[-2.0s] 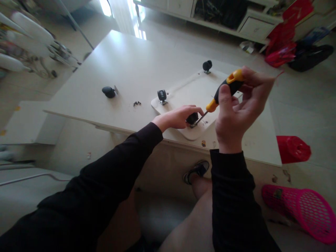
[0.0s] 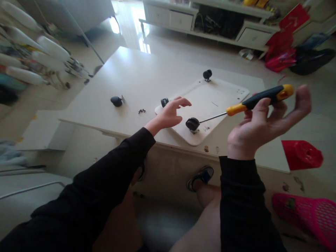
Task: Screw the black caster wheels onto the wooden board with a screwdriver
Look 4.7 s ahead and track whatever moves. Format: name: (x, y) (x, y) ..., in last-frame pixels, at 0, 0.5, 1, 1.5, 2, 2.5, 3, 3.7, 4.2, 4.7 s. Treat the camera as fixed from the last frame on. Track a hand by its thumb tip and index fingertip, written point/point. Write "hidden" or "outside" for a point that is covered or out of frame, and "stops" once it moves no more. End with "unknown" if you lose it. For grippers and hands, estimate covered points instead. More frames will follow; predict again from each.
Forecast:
yellow and black screwdriver: (252, 103) (244, 109) (246, 109) (247, 110) (245, 110) (233, 109) (233, 110) (231, 109) stops
small dark screw: hidden hidden hidden hidden (139, 111) (157, 109) (182, 106) (184, 107) (183, 108) (183, 104)
left hand: (177, 118)/(191, 107) (136, 109)/(136, 108) (139, 115)/(139, 114) (140, 115)/(140, 116) (140, 111)/(140, 111) (173, 102)/(173, 101) (181, 105)/(180, 103) (184, 106)/(182, 104) (182, 109)/(181, 107) (182, 104)/(180, 103)
right hand: (259, 103)/(302, 88) (260, 106)/(274, 106) (261, 108)/(274, 108) (262, 108)/(276, 109) (259, 108)/(272, 108) (246, 106)/(258, 107) (245, 106)/(256, 108) (243, 106)/(255, 109) (242, 106)/(255, 108) (243, 103)/(253, 112)

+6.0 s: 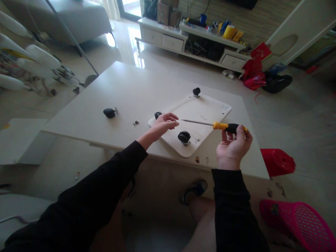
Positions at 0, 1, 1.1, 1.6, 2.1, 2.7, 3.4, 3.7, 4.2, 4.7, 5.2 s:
yellow and black screwdriver: (227, 127) (217, 128) (215, 128) (211, 128) (199, 122) (196, 123) stops
small dark screw: (183, 120) (188, 144) (187, 144) (186, 145) hidden hidden hidden hidden hidden hidden hidden
left hand: (179, 124)/(177, 121) (180, 133)/(181, 131) (180, 133)/(181, 131) (181, 134)/(182, 131) (181, 134)/(182, 132) (180, 135)/(182, 133) (179, 143)/(184, 141) (179, 143)/(184, 142) (179, 144)/(182, 143) (189, 140)/(191, 135) (196, 140)/(195, 139)
right hand: (242, 124)/(244, 130) (224, 124)/(242, 113) (220, 125)/(238, 113) (216, 122)/(231, 112) (199, 120)/(208, 107) (194, 120)/(202, 109) (202, 121)/(209, 110) (200, 122)/(207, 111) (199, 123)/(207, 111) (203, 125)/(207, 110) (204, 124)/(208, 112)

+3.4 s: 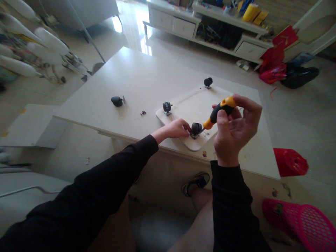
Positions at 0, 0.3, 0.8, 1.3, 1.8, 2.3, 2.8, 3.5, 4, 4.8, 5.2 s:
left hand: (186, 135)/(192, 134) (187, 136)/(192, 135) (187, 137)/(190, 136) (199, 133)/(202, 128) (207, 134)/(206, 132) (206, 134)/(206, 132) (204, 134)/(204, 131) (206, 134)/(204, 132) (207, 135)/(204, 132) (207, 134)/(206, 133) (206, 133)/(204, 130)
right hand: (220, 110)/(229, 99) (218, 112)/(228, 99) (217, 113)/(228, 99) (221, 115)/(229, 98) (222, 114)/(230, 99) (219, 115)/(227, 99) (220, 113)/(230, 100) (214, 113)/(227, 103) (220, 115)/(228, 103) (208, 114)/(230, 105) (215, 115)/(224, 102)

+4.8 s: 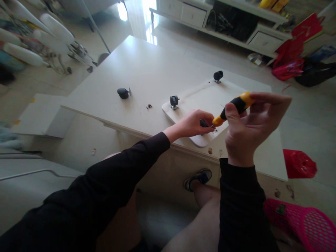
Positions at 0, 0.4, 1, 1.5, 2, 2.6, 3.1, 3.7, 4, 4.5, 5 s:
left hand: (216, 130)/(215, 129) (214, 129)/(213, 126) (209, 129)/(215, 126) (213, 132)/(212, 126) (211, 130)/(210, 128) (212, 132)/(213, 130) (209, 129)/(214, 128) stops
right hand: (223, 108)/(248, 98) (231, 108)/(243, 94) (222, 107)/(246, 93) (225, 108)/(251, 95) (222, 112)/(251, 97) (219, 109)/(241, 91) (230, 113)/(249, 84) (237, 113)/(252, 87) (221, 111)/(249, 89) (219, 113)/(245, 89) (218, 109)/(242, 96)

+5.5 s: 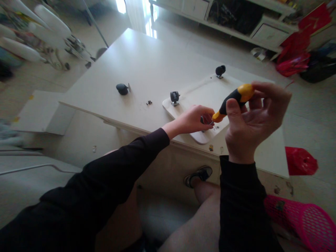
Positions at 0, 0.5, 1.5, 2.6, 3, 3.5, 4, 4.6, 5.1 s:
yellow and black screwdriver: (229, 104) (235, 107) (228, 104) (233, 105) (232, 105) (233, 105) (234, 105) (262, 105) (260, 107)
left hand: (212, 126)/(214, 126) (214, 127)/(213, 126) (211, 126)/(213, 126) (189, 136)/(198, 132) (189, 135)/(197, 132) (188, 135)/(196, 132) (188, 135)/(196, 133) (188, 136)/(198, 130) (186, 129)/(197, 121)
right hand: (224, 106)/(251, 85) (225, 107)/(253, 84) (224, 107)/(248, 87) (239, 106)/(252, 83) (229, 103)/(250, 84) (240, 104)/(253, 86) (231, 101)/(253, 86) (281, 98)/(311, 94) (284, 100)/(298, 104)

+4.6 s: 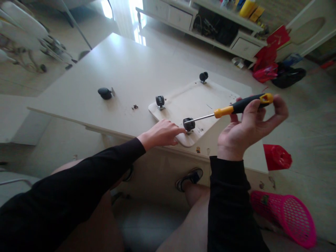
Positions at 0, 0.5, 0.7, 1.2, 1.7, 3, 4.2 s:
yellow and black screwdriver: (236, 108) (234, 110) (232, 107) (227, 110) (223, 112) (221, 114) (211, 108)
small dark screw: hidden hidden hidden hidden hidden (157, 108) (170, 111)
left hand: (175, 140)/(185, 133) (172, 133)/(183, 124) (173, 132)/(184, 122) (154, 109)/(155, 113) (128, 112)/(132, 110) (156, 110)/(157, 110) (172, 112)/(169, 110)
right hand: (249, 102)/(272, 98) (252, 103)/(264, 107) (252, 103)/(262, 109) (244, 106)/(253, 113) (237, 110)/(248, 114) (235, 110)/(245, 115) (225, 104)/(236, 110)

